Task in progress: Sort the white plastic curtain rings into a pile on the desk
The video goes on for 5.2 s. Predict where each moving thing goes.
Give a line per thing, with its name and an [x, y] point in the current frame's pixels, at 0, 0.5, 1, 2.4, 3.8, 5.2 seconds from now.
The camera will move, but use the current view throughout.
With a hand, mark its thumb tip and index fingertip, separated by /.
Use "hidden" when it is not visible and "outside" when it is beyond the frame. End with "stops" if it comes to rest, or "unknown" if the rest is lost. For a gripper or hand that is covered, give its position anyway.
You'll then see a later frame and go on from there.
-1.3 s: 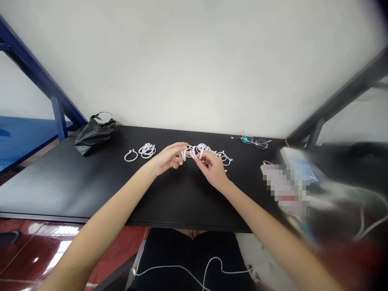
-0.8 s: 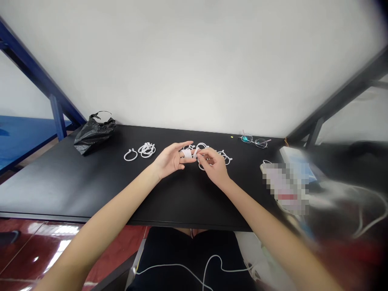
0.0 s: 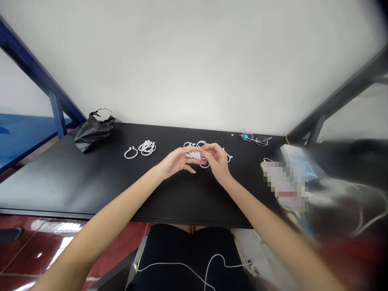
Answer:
bunch of white curtain rings: [194, 155] [198, 161] [197, 160] [187, 164] [190, 159] [146, 145]
left hand: [191, 148]/[204, 152] [209, 181]/[212, 185] [204, 166]/[202, 182] [197, 161]/[188, 164] [190, 159]/[192, 164] [143, 147]/[147, 142]
right hand: [203, 151]/[205, 152] [192, 160]/[186, 159] [196, 164]/[189, 153] [182, 175]/[181, 175] [190, 162]/[188, 171] [204, 148]/[204, 149]

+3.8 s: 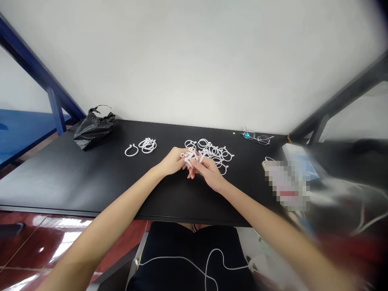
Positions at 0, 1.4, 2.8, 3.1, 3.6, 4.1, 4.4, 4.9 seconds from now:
bunch of white curtain rings: [192, 158] [147, 143] hidden hidden hidden hidden hidden hidden
bunch of white curtain rings: hidden hidden [200, 153] [200, 151] [197, 154] [196, 154] [198, 151] [194, 159]
left hand: [191, 157]/[194, 163] [144, 145]/[148, 140] [189, 155]/[192, 152] [191, 158]/[190, 154] [192, 158]/[188, 151] [193, 161]/[191, 149] [195, 155]/[189, 145] [194, 147]/[192, 138]
right hand: [192, 161]/[190, 170] [206, 147]/[206, 147] [205, 162]/[206, 163] [204, 151]/[210, 152] [200, 157]/[201, 160] [199, 157]/[198, 151] [196, 156]/[200, 146] [202, 150]/[202, 141]

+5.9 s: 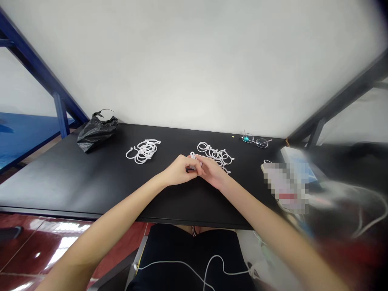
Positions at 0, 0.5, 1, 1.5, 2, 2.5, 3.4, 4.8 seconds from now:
bunch of white curtain rings: [194, 160] [202, 160] [203, 158] [200, 165] [199, 167] [197, 158] [195, 160] [188, 160]
left hand: [197, 172]/[200, 176] [199, 174]/[200, 175] [198, 153]/[197, 155] [203, 165]/[205, 168] [202, 164]/[207, 165] [196, 161]/[196, 170] [199, 163]/[192, 161] [194, 159]/[190, 161]
right hand: [195, 154]/[192, 160] [199, 151]/[196, 155] [203, 148]/[200, 152] [196, 153]/[194, 159] [195, 155]/[193, 160] [202, 156]/[195, 151] [195, 167]/[193, 164] [184, 173]/[184, 170]

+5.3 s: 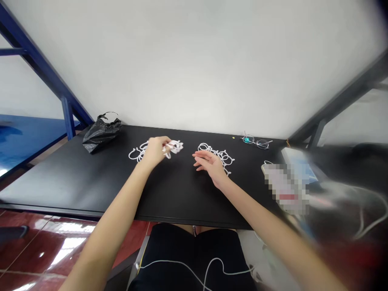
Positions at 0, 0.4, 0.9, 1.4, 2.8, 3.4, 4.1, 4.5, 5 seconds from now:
bunch of white curtain rings: [173, 147] [143, 144] [133, 149] hidden hidden hidden hidden hidden hidden
bunch of white curtain rings: hidden hidden hidden hidden [201, 155] [212, 150] [206, 153] [204, 157] [202, 156]
left hand: [172, 147]/[172, 147] [141, 140]/[143, 139] [132, 152]/[138, 144] [148, 145]/[152, 136] [193, 151]/[198, 148] [199, 150]/[201, 148] [201, 146]/[204, 146] [207, 147]/[206, 148] [206, 146]/[206, 148]
right hand: [195, 158]/[195, 154] [197, 155]/[197, 155] [199, 154]/[199, 154] [221, 143]/[220, 141] [209, 156]/[207, 159] [218, 149]/[216, 150] [208, 151]/[209, 152] [210, 157]/[210, 152] [206, 152]/[209, 152]

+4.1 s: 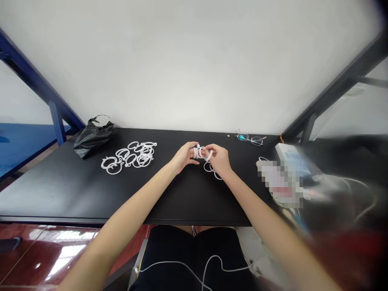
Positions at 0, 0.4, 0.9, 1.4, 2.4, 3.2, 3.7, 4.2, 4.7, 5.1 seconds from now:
bunch of white curtain rings: [201, 153] [200, 156] [197, 155] [199, 156] [206, 153] [198, 155] [197, 154] [193, 155] [192, 154] [190, 150]
left hand: [196, 145]/[198, 145] [201, 146]/[201, 147] [200, 145]/[201, 148] [201, 145]/[208, 152] [212, 164]/[211, 170] [195, 148]/[186, 157] [196, 157]/[199, 147] [191, 156]/[196, 154] [196, 151]/[195, 154] [193, 154]/[193, 155]
right hand: [203, 150]/[204, 151] [205, 156]/[205, 151] [200, 151]/[204, 151] [206, 141]/[197, 151] [201, 148]/[198, 147] [197, 160]/[198, 154] [191, 164]/[193, 159] [188, 160]/[189, 164] [187, 163]/[188, 162] [194, 153]/[194, 152]

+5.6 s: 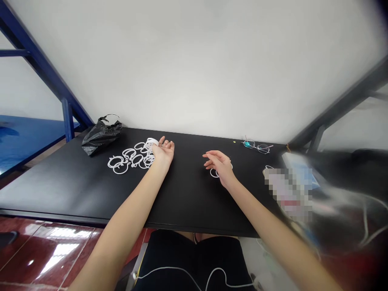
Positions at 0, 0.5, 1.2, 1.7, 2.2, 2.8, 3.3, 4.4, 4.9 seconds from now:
bunch of white curtain rings: [219, 171] [219, 171] [219, 171] [222, 173] [225, 173] [221, 174] [210, 171] [208, 160] [204, 158]
left hand: [157, 144]/[162, 138] [148, 146]/[161, 138] [194, 143]/[196, 147] [211, 171]/[210, 172] [222, 176]/[225, 178] [201, 166]/[201, 167] [196, 162]/[196, 163] [207, 150]/[209, 152] [203, 145]/[208, 148]
right hand: [207, 154]/[207, 154] [208, 153]/[208, 154] [224, 158]/[223, 154] [217, 158]/[218, 158] [222, 163]/[223, 158] [227, 178]/[230, 176] [220, 173]/[221, 173] [213, 154]/[214, 155] [212, 156]/[211, 156]

